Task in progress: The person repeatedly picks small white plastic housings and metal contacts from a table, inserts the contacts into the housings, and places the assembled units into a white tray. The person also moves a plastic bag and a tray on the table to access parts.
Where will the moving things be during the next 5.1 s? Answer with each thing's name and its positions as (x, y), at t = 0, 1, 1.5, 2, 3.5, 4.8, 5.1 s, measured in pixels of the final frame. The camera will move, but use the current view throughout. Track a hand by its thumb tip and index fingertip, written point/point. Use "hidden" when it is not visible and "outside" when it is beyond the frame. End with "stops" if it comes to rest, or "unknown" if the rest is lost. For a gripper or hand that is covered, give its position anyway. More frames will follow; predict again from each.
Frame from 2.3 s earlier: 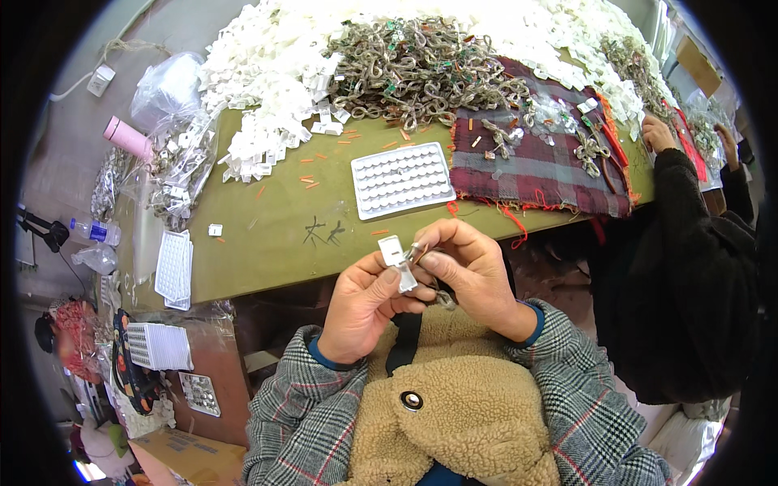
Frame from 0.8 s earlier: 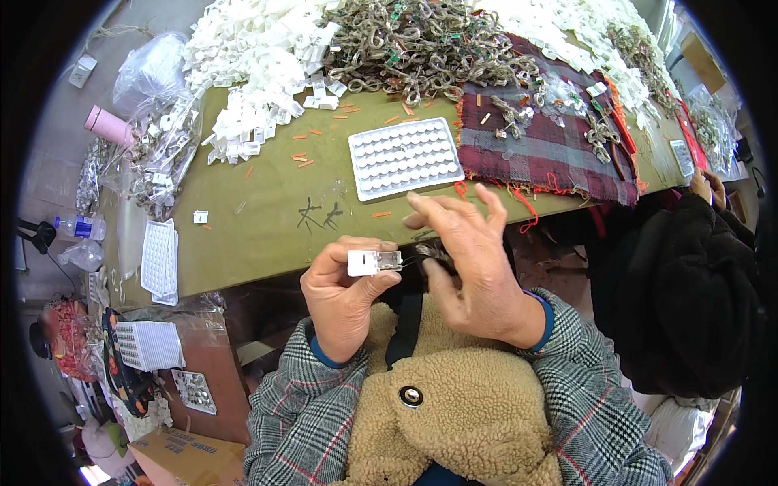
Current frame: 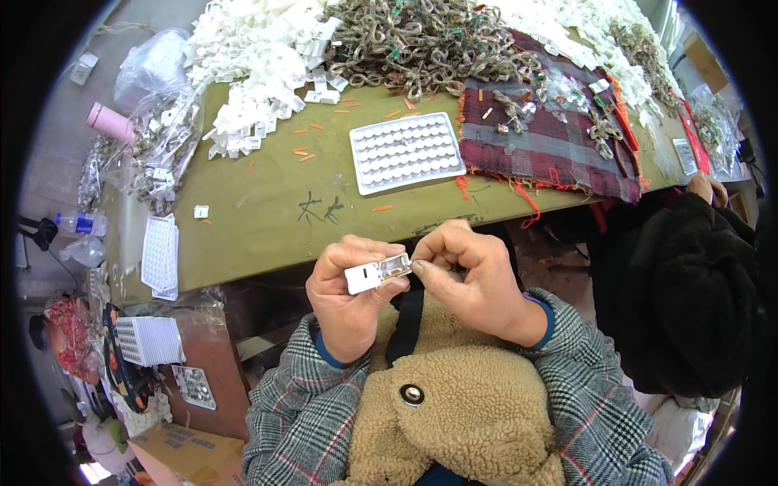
white hinged plastic housing: (378, 272) (380, 258) (410, 249) (379, 219) (363, 210) (365, 228) (362, 226)
white tray of button cells: (407, 153) (407, 153) (407, 153) (406, 152) (367, 164) stops
coiled wire bundle with circuit board: hidden (444, 312) (423, 275) (405, 242) (385, 241) stops
left hand: (404, 283)/(378, 264) (374, 266)/(391, 255) (408, 266)/(414, 253) (372, 231)/(382, 223) (349, 223)/(365, 210) (364, 239)/(374, 226) (361, 238)/(371, 224)
right hand: (417, 273)/(421, 264) (419, 272)/(422, 278) (417, 270)/(427, 255) (469, 178)/(470, 153) (431, 176)/(414, 159) (431, 163)/(420, 144) (425, 164)/(413, 148)

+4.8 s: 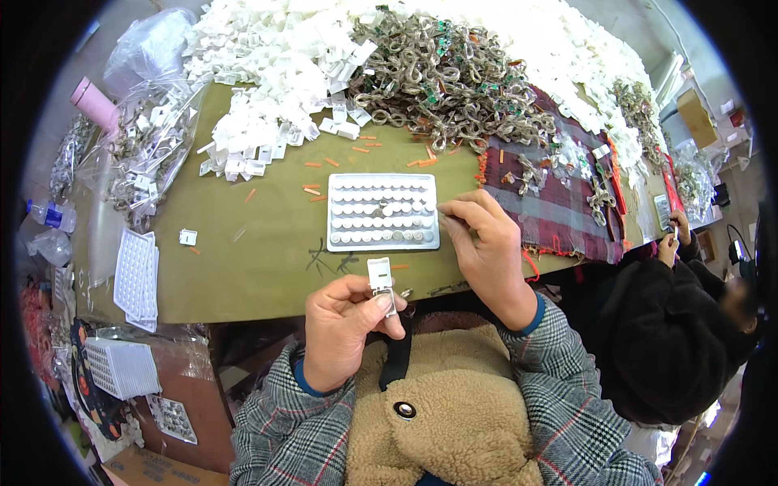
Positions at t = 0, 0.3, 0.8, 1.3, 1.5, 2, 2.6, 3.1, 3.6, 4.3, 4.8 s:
white hinged plastic housing: (382, 284) (378, 282) (397, 276) (404, 288) (403, 291) (428, 316) (425, 327) (444, 321) (433, 323) (425, 325) (379, 299)
coiled wire bundle with circuit board: (405, 295) (405, 296) hidden hidden hidden hidden hidden (458, 313) hidden hidden hidden
left hand: (381, 297)/(389, 282) (378, 295)/(387, 281) (383, 293)/(396, 275) (396, 314)/(408, 298) (399, 314)/(410, 299) (425, 327)/(429, 322) (413, 315)/(428, 323) (435, 315)/(443, 306) (416, 320)/(434, 302) (413, 321)/(424, 307) (365, 284)/(388, 281)
right hand: (450, 222)/(443, 203) (439, 219)/(430, 201) (428, 283)/(431, 272) (427, 319)/(425, 315) (422, 342)/(419, 319) (425, 306)/(426, 299) (432, 347)/(445, 331) (519, 230)/(517, 217) (472, 308)/(471, 300) (442, 325)/(444, 322) (409, 200)/(407, 189)

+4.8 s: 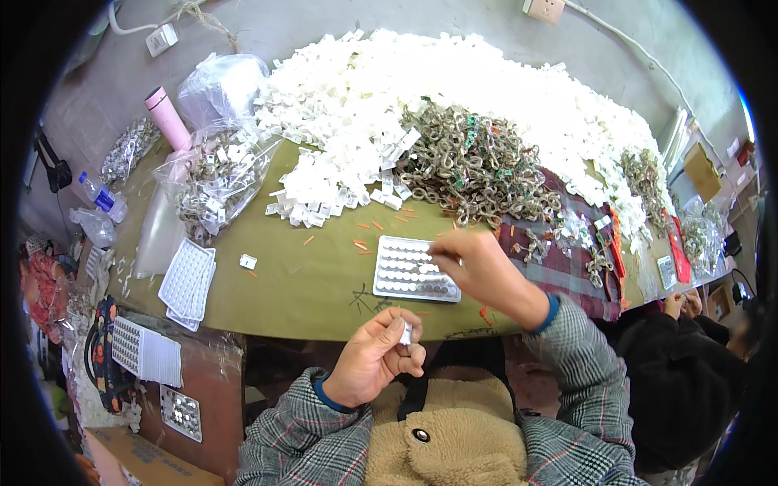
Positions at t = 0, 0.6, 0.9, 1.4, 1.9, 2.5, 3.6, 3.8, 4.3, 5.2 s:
white hinged plastic housing: (405, 333) hidden hidden hidden hidden hidden (432, 351) (437, 354) (428, 357) (419, 367)
white hinged plastic housing: (387, 199) (373, 253) (404, 309) (427, 323) (439, 334) (436, 341) (451, 341) (458, 346) (450, 349) (443, 358)
coiled wire bundle with circuit board: (531, 250) (531, 250) (531, 250) hidden hidden hidden (502, 370) (488, 367) (474, 362) (499, 375)
left hand: (396, 320)/(413, 320) (370, 300)/(384, 296) (406, 316)/(410, 307) (422, 326)/(433, 322) (431, 333)/(452, 331) (432, 342)/(440, 340) (451, 349)/(455, 341) (456, 356)/(458, 343) (454, 361)/(452, 347) (453, 367)/(449, 352)
right hand: (436, 260)/(435, 252) (409, 266)/(405, 251) (424, 341)/(432, 330) (506, 250)/(513, 246) (457, 368)/(457, 350) (472, 373)/(467, 353) (508, 346)/(496, 347) (486, 362)/(483, 358) (465, 365)/(469, 361) (478, 369)/(475, 358)

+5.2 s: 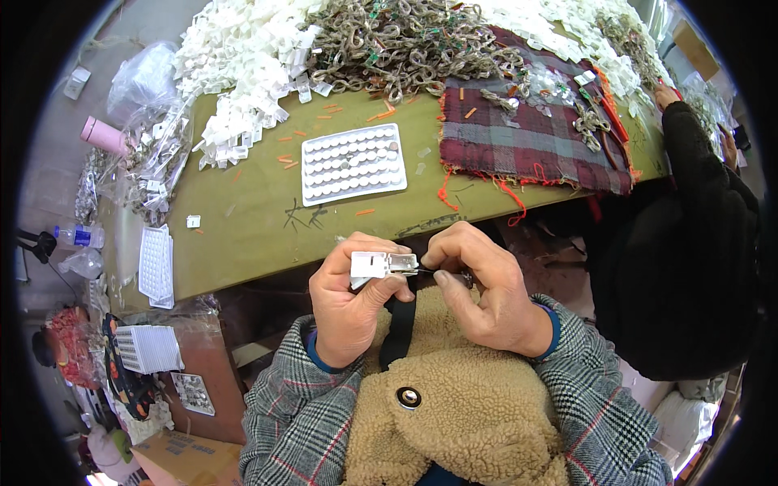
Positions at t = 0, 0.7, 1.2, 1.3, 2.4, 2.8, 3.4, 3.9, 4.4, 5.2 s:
white hinged plastic housing: (359, 282) (362, 286) (365, 290) (363, 285) (363, 294) (367, 276) (368, 274) (331, 248) (330, 243) (340, 263)
white hinged plastic housing: (383, 265) (385, 268) (390, 270) (386, 266) (391, 273) (389, 254) (397, 244) (358, 227) (355, 224) (367, 231)
coiled wire bundle with circuit board: (459, 278) (467, 277) (449, 279) (457, 279) (447, 276) hidden hidden hidden hidden (391, 265)
left hand: (403, 275)/(395, 255) (403, 279)/(392, 259) (409, 279)/(400, 259) (405, 278)/(398, 257) (408, 280)/(399, 263) (384, 265)/(403, 246) (395, 265)/(405, 250) (347, 239)/(366, 226) (345, 236)/(362, 222) (354, 245)/(370, 235)
right hand: (441, 272)/(429, 257) (428, 282)/(433, 277) (435, 276)/(442, 266) (436, 278)/(443, 266) (429, 270)/(432, 263) (420, 271)/(422, 275) (411, 257)/(416, 244) (414, 158)/(400, 142) (406, 142)/(396, 132) (391, 244)/(370, 227)

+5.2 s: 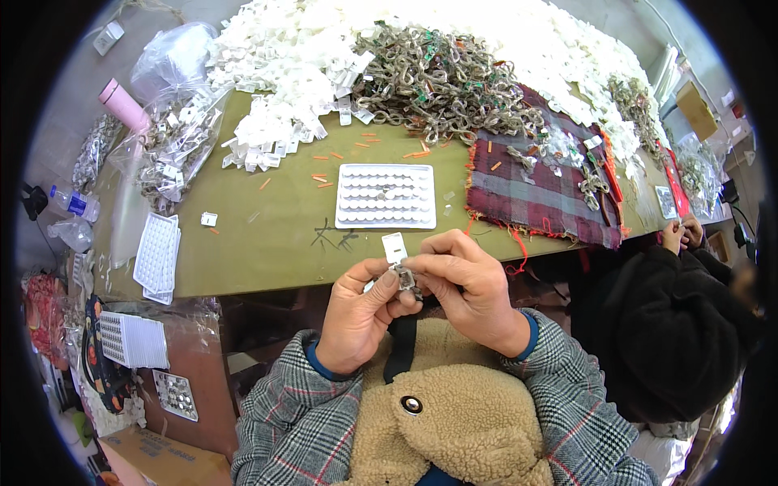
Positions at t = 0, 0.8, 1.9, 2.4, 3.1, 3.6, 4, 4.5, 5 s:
white hinged plastic housing: (370, 287) (360, 270) (370, 286) (372, 292) hidden hidden hidden (380, 298) (394, 301)
white hinged plastic housing: (399, 260) (382, 255) (394, 257) (395, 280) (399, 289) (413, 277) (417, 270) (412, 295) (425, 304)
coiled wire bundle with circuit board: (417, 294) (404, 277) (413, 291) hidden hidden hidden hidden hidden hidden
left hand: (385, 272)/(401, 264) (382, 263)/(391, 256) (387, 276)/(398, 266) (393, 288)/(401, 284) (385, 274)/(402, 284) (396, 264)/(411, 265) (401, 262)/(416, 255) (396, 288)/(415, 279) (418, 295)/(426, 293)
right hand: (423, 275)/(410, 258) (430, 189)/(418, 164) (410, 284)/(400, 263) (400, 268)/(395, 257) (419, 310)/(426, 298) (534, 190)/(535, 186) (517, 199)/(514, 193) (437, 305)/(415, 270) (439, 319)/(420, 284)

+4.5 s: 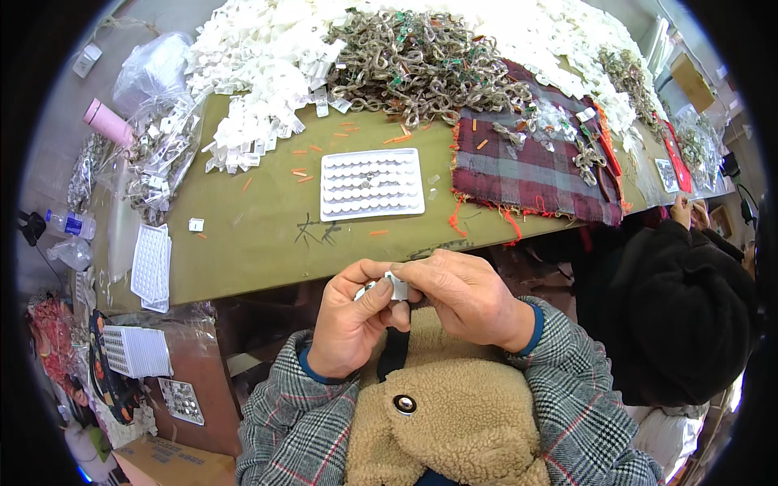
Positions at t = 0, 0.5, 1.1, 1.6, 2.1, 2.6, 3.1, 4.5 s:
white hinged plastic housing: (363, 292) (380, 294) (381, 294) (382, 298) (385, 288) stops
white hinged plastic housing: (396, 287) (413, 295) (415, 288) (417, 295) (413, 287) stops
left hand: (380, 281)/(399, 270) (405, 286)/(414, 283) (408, 286)/(419, 276) (402, 287)/(421, 279) (400, 279)/(418, 274) (400, 272)/(418, 269) (390, 279)/(408, 267) (400, 280)/(412, 272)
right hand: (424, 295)/(394, 261) (428, 310)/(403, 275) (441, 291)/(424, 267) (437, 294)/(430, 263) (514, 203)/(518, 181) (532, 165)/(522, 152) (445, 279)/(430, 251) (430, 277)/(429, 272)

